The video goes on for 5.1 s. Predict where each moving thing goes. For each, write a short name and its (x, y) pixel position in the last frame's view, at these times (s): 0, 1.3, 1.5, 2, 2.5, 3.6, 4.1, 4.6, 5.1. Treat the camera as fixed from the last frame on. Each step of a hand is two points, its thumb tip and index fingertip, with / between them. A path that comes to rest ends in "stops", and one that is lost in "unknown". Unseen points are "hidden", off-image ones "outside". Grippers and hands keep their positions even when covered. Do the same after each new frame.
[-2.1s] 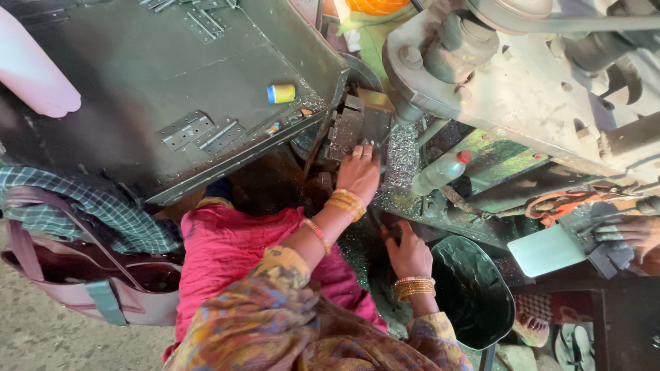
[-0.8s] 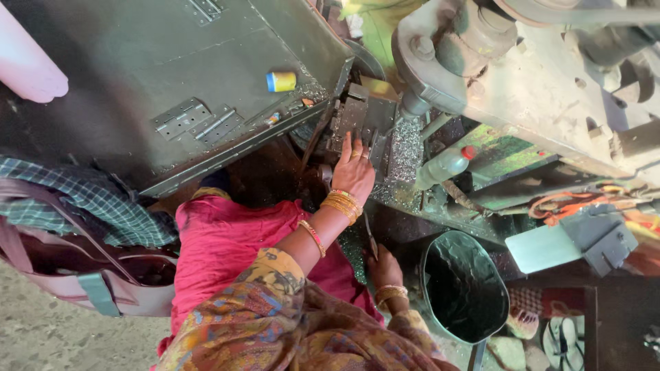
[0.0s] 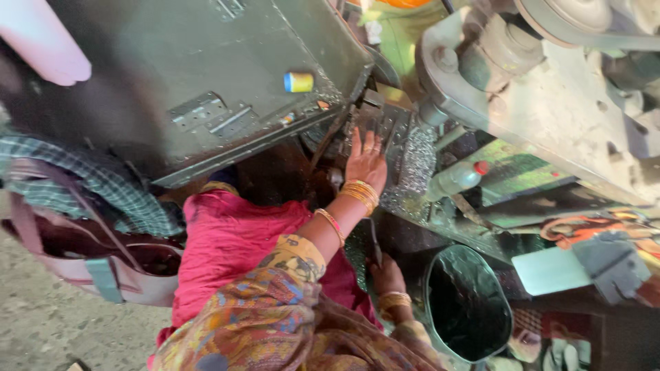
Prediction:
metal drill lever handle: (376, 250) (386, 229) (388, 229) (386, 232) (380, 242) (381, 245) (385, 231) (388, 228) (377, 242)
steel hinge: (382, 132) (389, 127) (389, 127) (389, 127) (391, 119) hidden hidden hidden hidden
steel hinge: (233, 121) (225, 108) (264, 102) (379, 163) (384, 153) (393, 122) (395, 179) (384, 162) (377, 148)
left hand: (382, 157)/(381, 149) (231, 122)/(228, 104) (268, 121)/(268, 104) (373, 181)/(371, 169) (375, 167)/(374, 159) (387, 143)/(384, 133) (391, 187)/(397, 176) (365, 184)/(366, 173) (372, 167)/(370, 156)
right hand: (377, 254)/(384, 251) (398, 242)/(412, 230) (395, 238)/(410, 229) (383, 243)/(399, 233) (379, 256)/(384, 253) (374, 253)/(379, 249) (394, 240)/(401, 230) (385, 241)/(400, 233) (376, 253)/(382, 248)

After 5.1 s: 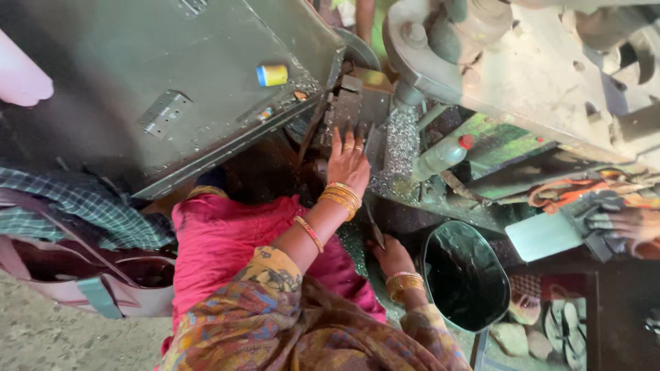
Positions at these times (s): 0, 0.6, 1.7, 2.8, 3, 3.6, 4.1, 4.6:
metal drill lever handle: (376, 233) (372, 236) (396, 225) (394, 224) (388, 219) (385, 225) (385, 226) (376, 222)
steel hinge: (367, 140) (370, 132) (375, 116) stops
steel hinge: (166, 113) (166, 113) (174, 103) (192, 118) (217, 113) (237, 101) (210, 116) (369, 158)
left hand: (365, 159)/(362, 148) (371, 151)/(369, 138) (223, 116)/(211, 102) (222, 128)/(205, 111) (235, 131)/(217, 109) (242, 120)/(247, 96) (233, 126)/(224, 113) (362, 181)/(363, 174)
right hand: (376, 245)/(382, 239) (377, 247)/(380, 243) (410, 228)/(419, 221) (407, 215)/(414, 213) (405, 217)/(410, 214) (399, 222)/(408, 217) (398, 225)/(408, 221) (383, 234)/(394, 221)

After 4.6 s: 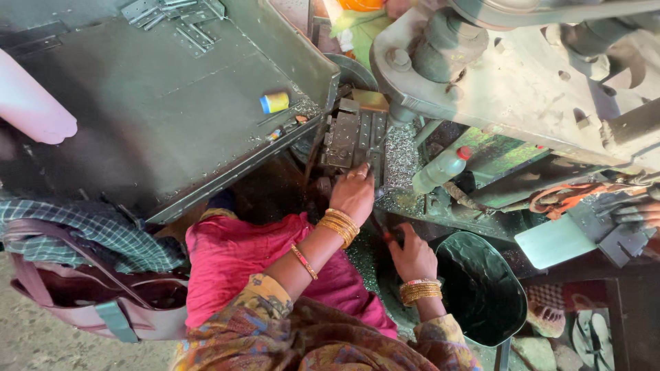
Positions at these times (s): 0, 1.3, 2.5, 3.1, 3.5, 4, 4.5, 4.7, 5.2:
metal drill lever handle: (383, 227) (378, 235) (384, 233) (381, 230) (388, 227) (383, 245) (383, 245) (378, 243) (386, 249)
steel hinge: (369, 165) (363, 137) (371, 124) (362, 180) (373, 149) (369, 147) (370, 148) (365, 137) (374, 133)
left hand: (367, 188)/(367, 181) (367, 160)/(363, 153) (366, 150)/(364, 145) (358, 189)/(363, 184) (368, 169)/(367, 164) (368, 167)/(364, 158) (369, 169)/(364, 164) (366, 156)/(361, 143) (368, 159)/(366, 152)
right hand: (391, 238)/(401, 225) (378, 248)/(385, 245) (379, 254)/(384, 250) (381, 242)/(395, 229) (382, 242)/(396, 228) (384, 253)/(390, 246) (382, 254)/(385, 251) (384, 255)/(389, 248) (387, 257)/(389, 254)

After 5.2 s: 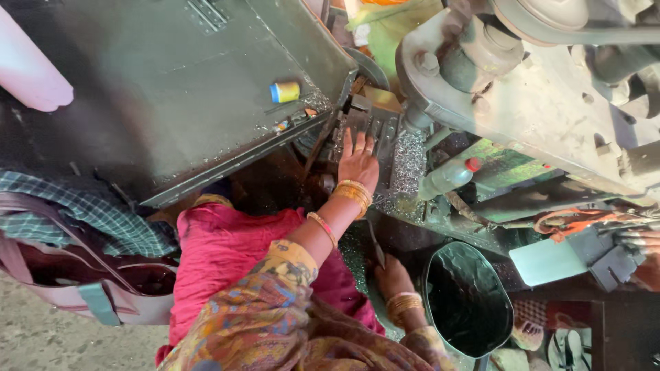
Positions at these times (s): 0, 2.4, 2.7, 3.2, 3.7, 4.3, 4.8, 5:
metal drill lever handle: (378, 254) (395, 221) (395, 220) (389, 225) (382, 233) (380, 241) (369, 258) (373, 249)
bunch of steel hinges: (207, 13) (178, 79) (174, 96) (196, 113) stops
steel hinge: hidden hidden (182, 89) (378, 164) (376, 174) (379, 157) (377, 145) (376, 137)
left hand: (370, 161)/(369, 154) (214, 83)/(216, 84) (195, 104)/(196, 91) (361, 171)/(367, 161) (368, 184)/(363, 178) (364, 173)/(361, 169) (363, 159)/(361, 150) (359, 162)/(360, 154)
right hand: (379, 262)/(382, 259) (411, 213)/(417, 209) (409, 223)/(416, 223) (394, 238)/(407, 230) (383, 246)/(397, 234) (375, 265)/(383, 262) (370, 265)/(379, 259) (370, 266)/(376, 260)

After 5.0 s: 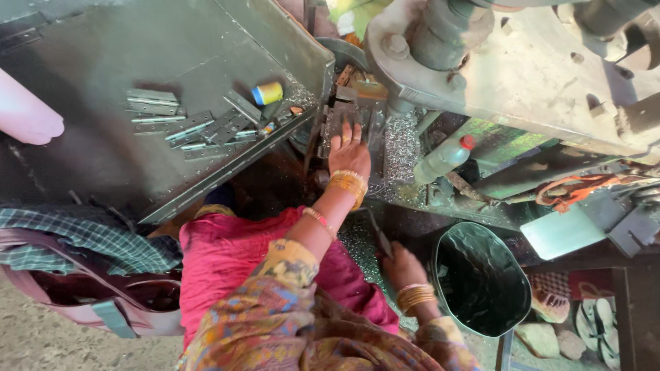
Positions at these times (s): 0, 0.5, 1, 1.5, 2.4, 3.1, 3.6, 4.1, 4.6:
metal drill lever handle: (383, 239) (386, 228) (389, 218) (378, 244) (383, 242) (386, 236) (388, 222) (387, 230) (378, 241)
steel hinge: (367, 126) (367, 151) (375, 141) (363, 138) (371, 119) (364, 130) (364, 130) (368, 119) (366, 109)
steel hinge: (242, 107) (242, 107) (242, 107) (242, 107) (242, 107) (238, 119) (345, 144) (364, 152) (363, 143)
left hand: (357, 153)/(359, 144) (361, 176)/(359, 154) (379, 157)/(375, 158) (364, 166)/(361, 167) (361, 150)/(361, 142) (261, 131)/(228, 118) (344, 165)/(349, 154) (362, 170)/(356, 160) (360, 165)/(356, 157)
right hand: (380, 257)/(387, 250) (387, 244)/(399, 231) (387, 237)/(400, 222) (376, 251)/(387, 242) (380, 250)/(389, 245) (399, 232)/(410, 225) (399, 221)/(411, 214) (383, 248)/(395, 238) (382, 252)/(388, 243)

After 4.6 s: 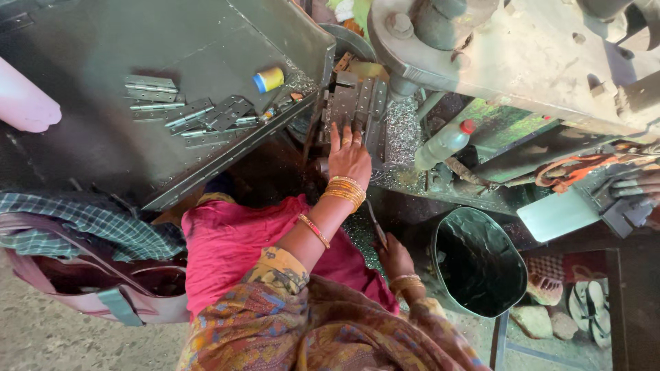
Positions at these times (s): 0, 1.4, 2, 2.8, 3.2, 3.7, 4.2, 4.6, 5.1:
metal drill lever handle: (379, 233) (387, 227) (386, 225) (382, 234) (380, 238) (386, 230) (385, 224) (390, 226) (388, 216)
steel hinge: (367, 134) (377, 106) (391, 161) (369, 139) (373, 136) (374, 122) (370, 107) (372, 114) (372, 114)
left hand: (363, 157)/(360, 149) (371, 134)/(371, 129) (382, 170)/(386, 166) (367, 157)/(364, 143) (368, 156)/(366, 144) (367, 148)/(366, 144) (362, 140)/(361, 128) (284, 119)/(282, 111) (236, 107)/(238, 102)
right hand: (383, 244)/(390, 236) (385, 247)/(390, 243) (387, 238)/(399, 226) (384, 242)/(393, 237) (381, 240)/(389, 238) (380, 244)/(387, 240) (385, 246)/(390, 238) (392, 240)/(407, 226) (388, 225)/(402, 217)

